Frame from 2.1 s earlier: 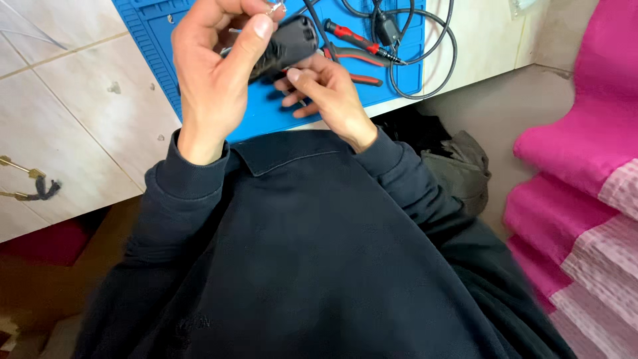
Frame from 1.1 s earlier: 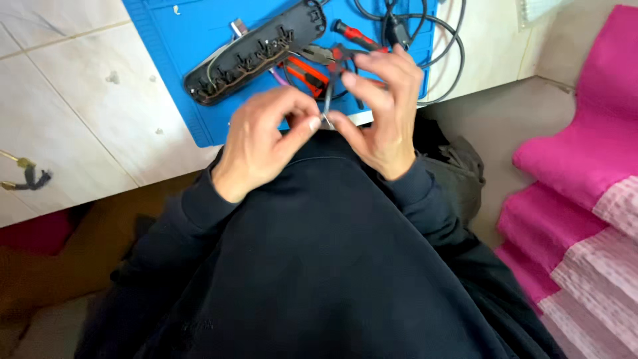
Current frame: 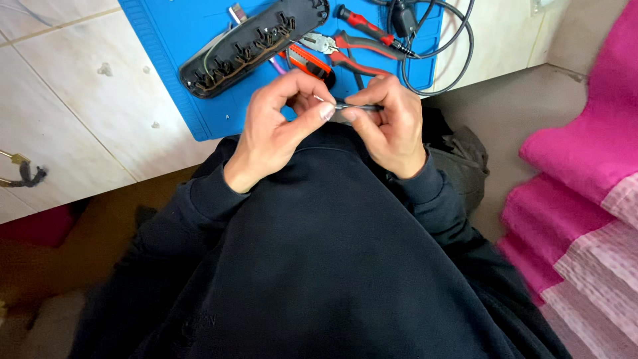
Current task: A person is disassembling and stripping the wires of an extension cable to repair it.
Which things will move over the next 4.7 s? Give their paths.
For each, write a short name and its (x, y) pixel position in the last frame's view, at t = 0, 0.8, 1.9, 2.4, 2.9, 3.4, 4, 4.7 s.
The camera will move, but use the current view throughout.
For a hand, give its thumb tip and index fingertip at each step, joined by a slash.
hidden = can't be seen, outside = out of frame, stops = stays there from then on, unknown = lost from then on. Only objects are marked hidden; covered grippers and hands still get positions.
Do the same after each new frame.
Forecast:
black extension cable with exposed wires: (354, 106) (350, 149) (348, 155) (333, 124) (331, 104) (337, 97) (366, 85) (365, 100)
left hand: (336, 109)/(333, 98) (329, 142)/(319, 141) (337, 146)/(332, 149) (334, 126)/(332, 133) (336, 107)/(334, 89) (347, 111)/(340, 69) (364, 88)/(356, 81) (365, 108)/(368, 104)
right hand: (344, 108)/(350, 99) (349, 150)/(363, 142) (348, 163)/(356, 148) (348, 124)/(363, 134) (343, 93)/(331, 114) (349, 92)/(346, 125) (358, 99)/(372, 67) (391, 73)/(381, 88)

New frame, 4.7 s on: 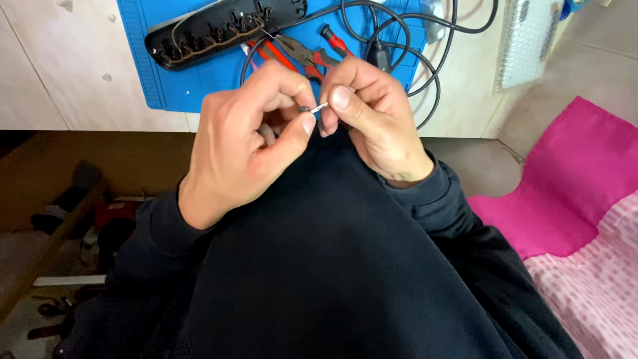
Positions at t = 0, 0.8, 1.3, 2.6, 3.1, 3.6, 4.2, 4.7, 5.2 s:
black extension cable with exposed wires: (305, 110) (295, 92) (276, 83) (239, 83) (196, 64) (218, 98) (256, 99) (249, 110) (252, 105)
orange utility knife: (276, 56) (276, 56) (276, 56) (276, 56) (276, 56) (266, 48) (305, 39) (291, 30) (303, 30)
left hand: (304, 118)/(306, 114) (293, 95)/(284, 96) (275, 88)/(282, 37) (241, 55)/(241, 62) (196, 33)/(186, 42) (214, 77)/(227, 87) (251, 101)/(243, 100) (257, 122)/(247, 107) (255, 102)/(249, 102)
right hand: (332, 91)/(326, 105) (310, 84)/(316, 86) (332, 46)/(335, 50) (327, 92)/(331, 90) (278, 77)/(282, 66) (287, 74)/(290, 62) (278, 98)/(273, 88) (271, 90)/(289, 113) (267, 92)/(266, 89)

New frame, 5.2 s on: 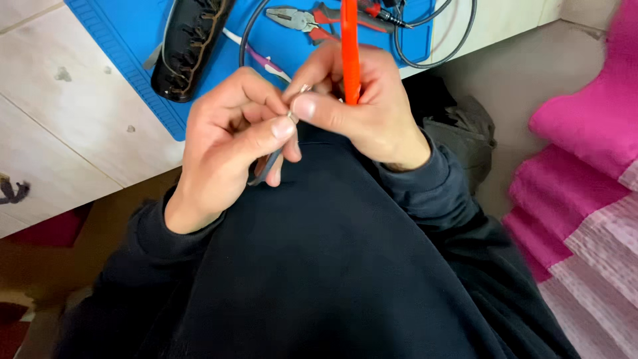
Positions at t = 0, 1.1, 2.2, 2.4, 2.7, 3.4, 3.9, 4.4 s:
black extension cable with exposed wires: (287, 122) (292, 111) (296, 107) (297, 99) (303, 94) (310, 101) (313, 104) (311, 109)
orange utility knife: (350, 48) (361, 56) (348, 111) (345, 122) (350, 119) (356, 124) (362, 128) (391, 102)
left hand: (289, 119)/(283, 120) (286, 111)/(286, 113) (288, 100)/(285, 110) (292, 99)/(296, 105) (290, 105)/(303, 106) (293, 112)/(312, 108) (296, 115)/(310, 113) (301, 109)/(310, 112)
right hand: (297, 102)/(293, 96) (355, 98)/(369, 64) (366, 141)/(372, 100) (350, 152)/(362, 111) (354, 145)/(375, 116) (357, 148)/(379, 118) (366, 153)/(387, 122) (388, 125)/(418, 103)

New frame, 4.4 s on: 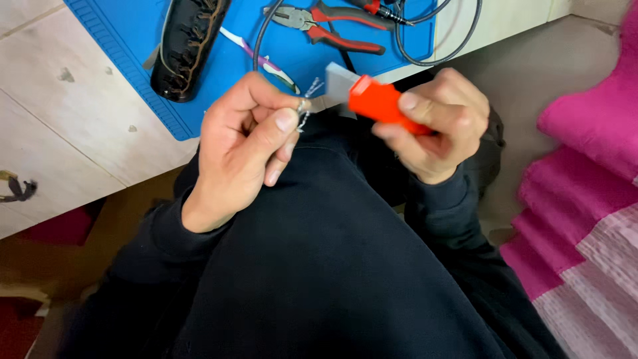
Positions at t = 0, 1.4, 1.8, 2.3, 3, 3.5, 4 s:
black extension cable with exposed wires: (299, 112) (297, 107) (297, 107) (294, 100) (293, 92) (295, 93) (284, 99)
orange utility knife: (384, 104) (349, 133) (369, 110) (329, 59) (328, 44) (337, 47) (321, 58)
left hand: (289, 112)/(298, 115) (282, 117)/(288, 115) (286, 112)/(290, 112) (287, 106)/(279, 107) (285, 88)/(282, 91) (291, 95)/(287, 98) (287, 94)/(279, 98)
right hand: (381, 127)/(411, 104) (348, 154)/(369, 125) (370, 134)/(393, 106) (302, 94)/(306, 94) (302, 77)/(302, 80) (307, 84)/(301, 88) (300, 89)/(299, 86)

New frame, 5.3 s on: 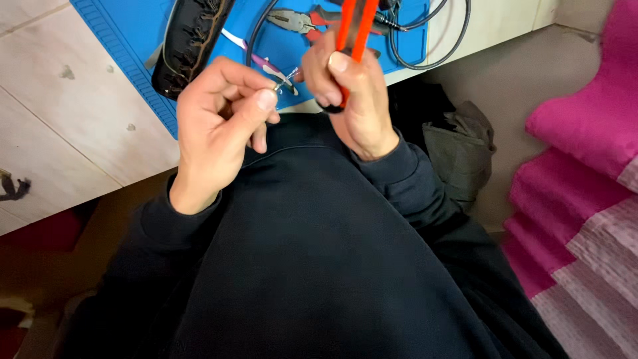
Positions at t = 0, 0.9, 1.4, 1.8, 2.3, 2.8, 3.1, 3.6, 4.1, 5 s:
black extension cable with exposed wires: (274, 91) (287, 93) (251, 96) (272, 90) (275, 87) (276, 97) (276, 94) (277, 95) (279, 93) (280, 102)
orange utility knife: (351, 42) (328, 31) (372, 37) (326, 102) (334, 103) (357, 69) (332, 100) (345, 87) (351, 94) (341, 99)
left hand: (269, 91)/(269, 92) (286, 100)/(285, 86) (248, 80)/(252, 79) (254, 98)/(268, 93) (258, 99)/(268, 93) (264, 100)/(269, 96) (266, 96)/(267, 96) (266, 98)/(270, 95) (269, 97)/(274, 94) (272, 102)/(272, 100)
right hand: (333, 58)/(330, 88) (293, 58)/(300, 70) (392, 33)/(326, 38) (329, 121)/(320, 74) (333, 111)/(331, 72) (359, 91)/(357, 43) (350, 117)/(322, 84) (356, 100)/(334, 69) (359, 111)/(345, 67) (337, 114)/(340, 72)

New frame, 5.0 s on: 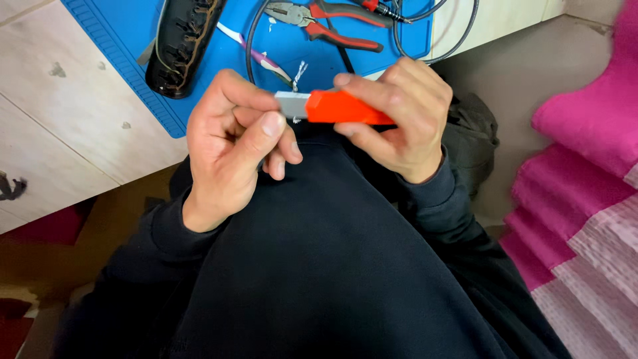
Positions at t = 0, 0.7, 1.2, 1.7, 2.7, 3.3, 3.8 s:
black extension cable with exposed wires: (282, 114) (283, 116) (281, 109) (281, 108) (279, 104) (273, 102) (272, 105)
orange utility knife: (344, 108) (344, 114) (340, 114) (338, 112) (339, 112) (341, 112) (334, 121)
right hand: (340, 124)/(344, 79) (341, 130)/(345, 85) (339, 132)/(339, 84) (337, 129)/(338, 82) (352, 123)/(334, 92) (342, 131)/(339, 91) (329, 138)/(335, 99)

